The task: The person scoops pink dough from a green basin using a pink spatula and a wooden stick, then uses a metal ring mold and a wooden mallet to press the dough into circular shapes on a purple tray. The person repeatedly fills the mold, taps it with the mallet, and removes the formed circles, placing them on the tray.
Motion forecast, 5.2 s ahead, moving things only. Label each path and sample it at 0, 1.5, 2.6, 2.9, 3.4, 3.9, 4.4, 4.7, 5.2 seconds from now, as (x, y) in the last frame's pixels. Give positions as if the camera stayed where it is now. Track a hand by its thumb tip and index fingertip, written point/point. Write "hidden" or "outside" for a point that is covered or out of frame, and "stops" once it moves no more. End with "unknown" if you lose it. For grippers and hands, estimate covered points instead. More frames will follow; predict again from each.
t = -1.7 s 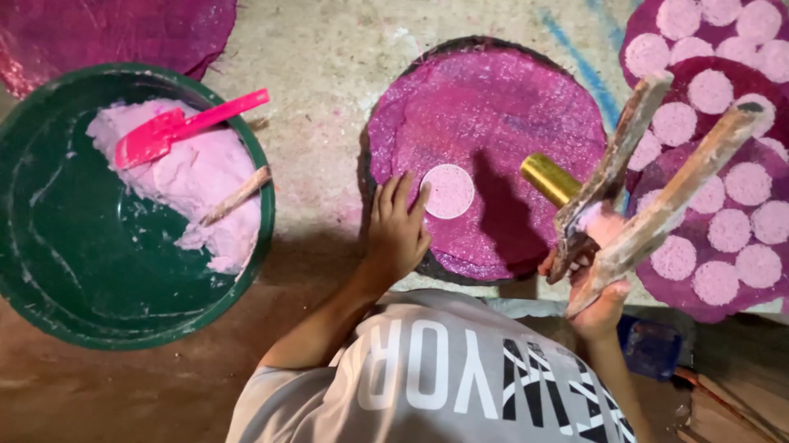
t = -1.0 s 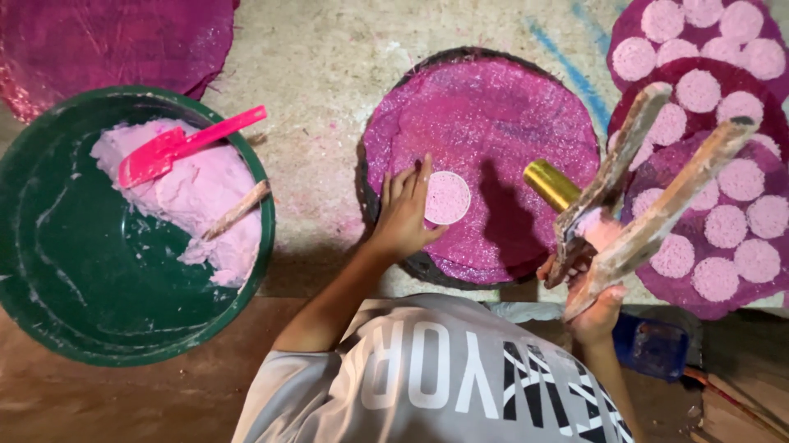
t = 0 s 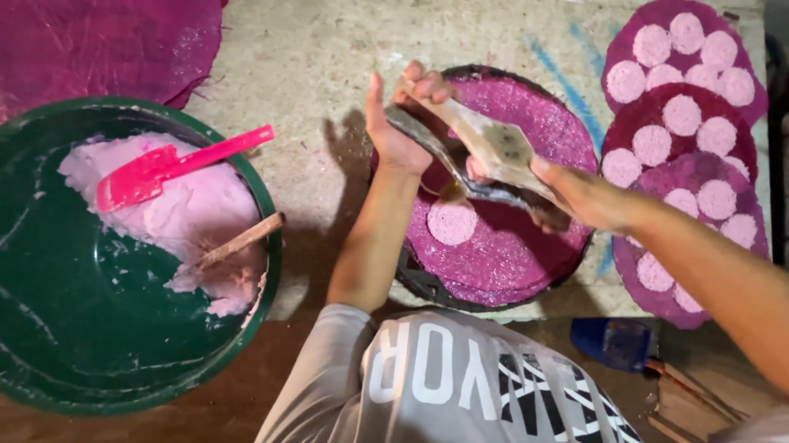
wooden dough press with brass nozzle: (483, 160) (453, 131) (671, 249) (681, 257) (536, 410) outside (2, 406) outside outside
white ring mold: hidden (438, 165) (451, 138) (474, 112) (449, 103) stops
wooden stick: (239, 242) (239, 242) (239, 242) (239, 242) (239, 242) (239, 242) (239, 242) (246, 223) (268, 209)
left hand: (368, 73)/(409, 80) (361, 54)/(381, 67) (443, 174)/(453, 96) (481, 150)/(496, 65) (495, 384)/(504, 371) outside outside/(59, 426) (31, 379)/(2, 376) (8, 392)/outside
right hand: (539, 160)/(526, 207) (500, 135)/(513, 173) (679, 306)/(628, 273) (688, 320)/(632, 285) outside/(657, 397) outside (75, 331)/outside (186, 272)/(176, 260) (241, 245)/(206, 240)

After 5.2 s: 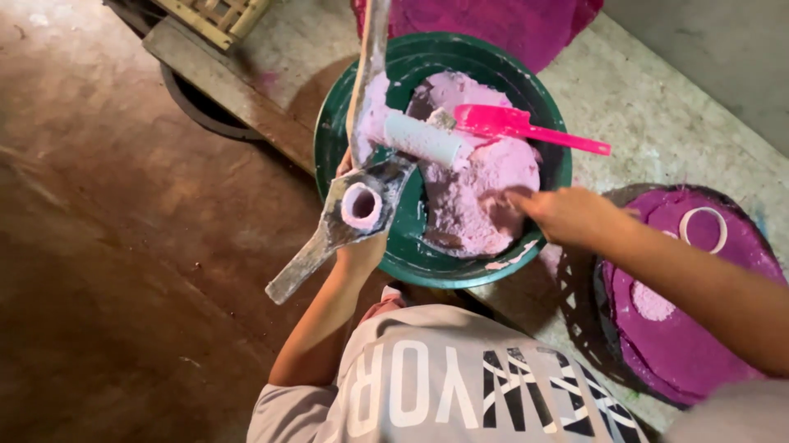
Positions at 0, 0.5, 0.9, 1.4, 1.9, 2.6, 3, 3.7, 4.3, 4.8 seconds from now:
wooden dough press with brass nozzle: (365, 182) (410, 170) (429, 201) (431, 189) (428, 185) (434, 171) (427, 156) (403, 126) (407, 122) (366, 88)
wooden stick: (542, 206) (564, 220) (556, 220) (555, 229) (610, 204) (562, 219) (623, 198) (504, 168) (482, 212) (492, 212)
left hand: (394, 193)/(377, 165) (413, 196)/(394, 126) (444, 218)/(445, 175) (423, 220)/(444, 152) (443, 214)/(446, 168) (441, 199)/(444, 147) (426, 174)/(425, 110) (411, 131)/(398, 96) (415, 149)/(386, 92) (390, 131)/(379, 82)
right hand: (547, 218)/(510, 194) (612, 237)/(582, 224) (497, 229)/(493, 212) (493, 227)/(492, 215) (546, 231)/(531, 216) (512, 226)/(517, 215) (642, 241)/(618, 209) (531, 207)/(528, 168) (488, 220)/(484, 189) (504, 233)/(493, 203)

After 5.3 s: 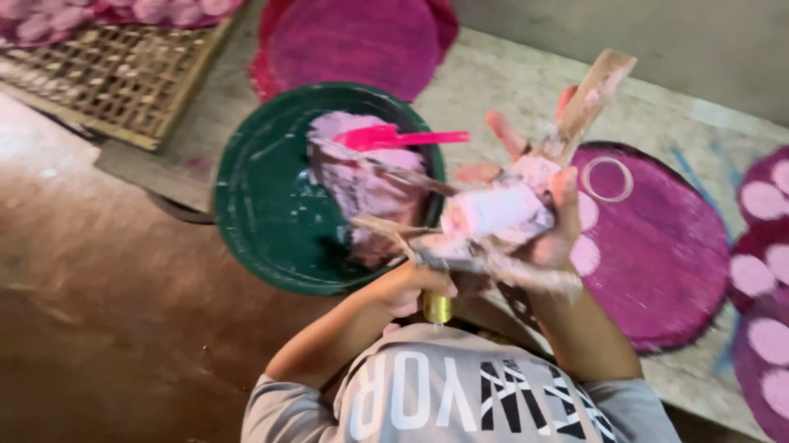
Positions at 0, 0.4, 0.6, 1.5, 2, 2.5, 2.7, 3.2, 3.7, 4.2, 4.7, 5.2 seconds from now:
wooden dough press with brass nozzle: (487, 228) (586, 344) (633, 350) (728, 345) (735, 304) (722, 309) (723, 303) (611, 250) (620, 227) (587, 217) (600, 201) (603, 209)
white ring mold: (607, 180) (607, 180) (607, 180) (607, 180) (607, 180) (607, 180) (567, 242) (563, 231) stops
round black tray with purple liner: (623, 246) (623, 246) (623, 246) (583, 254) (611, 244) (599, 229) stops
left hand: (447, 287)/(467, 258) (536, 343)/(549, 322) (613, 365)/(630, 340) (509, 199)/(513, 193) (532, 267)/(529, 242) (556, 270)/(536, 197) (560, 269)/(562, 198) (568, 149)/(621, 151) (562, 154)/(580, 138) (522, 143)/(536, 139) (541, 122)/(556, 128) (542, 132)/(557, 137)
right hand: (579, 189)/(562, 119) (648, 385)/(679, 356) (668, 372)/(719, 321) (668, 404)/(679, 367) (689, 365)/(678, 313) (680, 367)/(674, 321) (677, 363)/(673, 316) (685, 304)/(602, 317) (694, 260)/(650, 292) (636, 235)/(608, 281) (634, 230)/(622, 273) (641, 235)/(629, 279)

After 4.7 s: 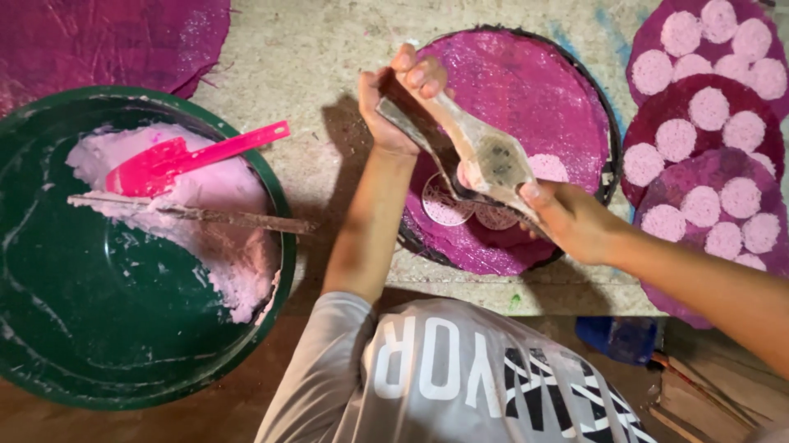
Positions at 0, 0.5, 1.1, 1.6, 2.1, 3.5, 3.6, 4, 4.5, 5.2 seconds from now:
wooden dough press with brass nozzle: (481, 160) (488, 162) (488, 173) (630, 200) (585, 174) (430, 126) (441, 127) (445, 114) (480, 103) (681, 195)
white ring mold: (448, 199) (448, 199) (448, 199) (453, 191) (432, 144) (423, 154) (423, 154) (423, 154) (423, 154) (455, 111)
left hand: (376, 69)/(398, 75) (385, 78)/(406, 80) (392, 99)/(420, 85) (453, 221)/(442, 137) (456, 149)/(420, 75) (323, 57)/(342, 69) (338, 59)/(355, 68) (339, 47)/(355, 58) (421, 151)/(401, 98) (452, 147)/(443, 65)
right hand: (527, 183)/(525, 224) (536, 182)/(534, 226) (558, 230)/(511, 226) (662, 269)/(572, 220) (624, 236)/(549, 208) (472, 135)/(488, 177) (486, 132)/(506, 175) (485, 121)/(507, 162) (542, 154)/(505, 168) (688, 257)/(627, 233)

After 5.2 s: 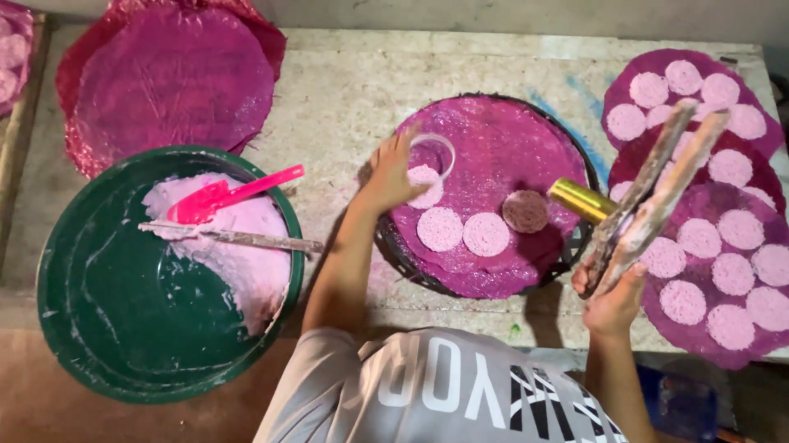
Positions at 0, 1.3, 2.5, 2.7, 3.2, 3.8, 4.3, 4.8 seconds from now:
wooden dough press with brass nozzle: (635, 215) outside (84, 372) (81, 373) (88, 356) (113, 342) (88, 358) (82, 348)
white ring mold: (429, 158) (434, 138) stops
wooden stick: (232, 236) (232, 236) (299, 255) (310, 270) (274, 276) (227, 297) (216, 300) (214, 285)
left hand: (429, 186)/(415, 122) (329, 406)/(325, 394) (115, 352)/(61, 348) (112, 355)/(52, 353) (102, 351)/(39, 342) (136, 343)/(126, 322) (121, 348)/(61, 324) (122, 343)/(95, 333)
right hand: (650, 272)/(597, 256) outside (292, 270)/(263, 263) (305, 293)/(278, 284) (261, 299)/(260, 281) (195, 340)/(178, 324) (173, 346)/(158, 334) (186, 329)/(170, 307)

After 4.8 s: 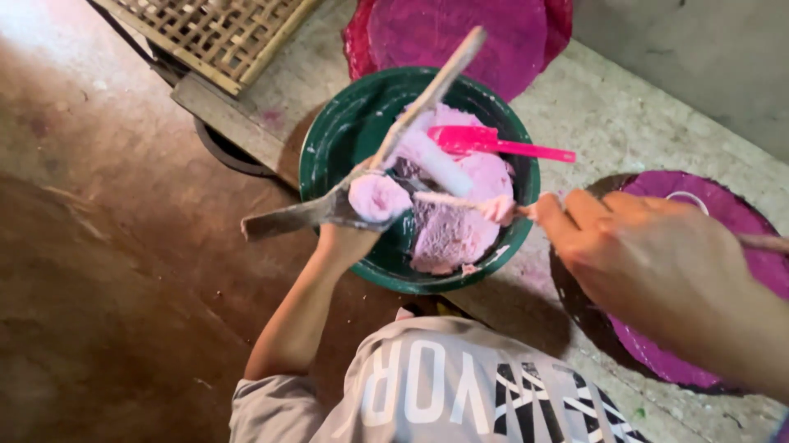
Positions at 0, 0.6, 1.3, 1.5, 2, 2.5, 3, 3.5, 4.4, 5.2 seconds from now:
wooden dough press with brass nozzle: (380, 185) (385, 194) (377, 154) (347, 137) (356, 120) (380, 149) (443, 174) (679, 374) outside outside
wooden stick: (567, 217) (570, 218) (446, 209) (466, 247) (478, 227) (484, 186) (486, 216) stops
round black tray with purple liner: (690, 281) (690, 281) (690, 281) (690, 281) (690, 281) (690, 281) (690, 281) (690, 281) (668, 274) (729, 273)
left hand: (406, 203)/(400, 180) (409, 209)/(392, 162) (391, 159)/(362, 123) (375, 152)/(334, 105) (385, 147)/(345, 92) (390, 149)/(380, 132) (433, 232)/(439, 190) (607, 370)/(629, 345) (669, 181)/(652, 156) (630, 290)/(656, 262)
right hand: (578, 241)/(563, 212) (560, 238)/(539, 212) (456, 222)/(436, 178) (466, 255)/(444, 235) (481, 229)/(461, 200) (506, 197)/(500, 207) (552, 200)/(567, 131) (766, 442)/outside outside outside/(780, 356)

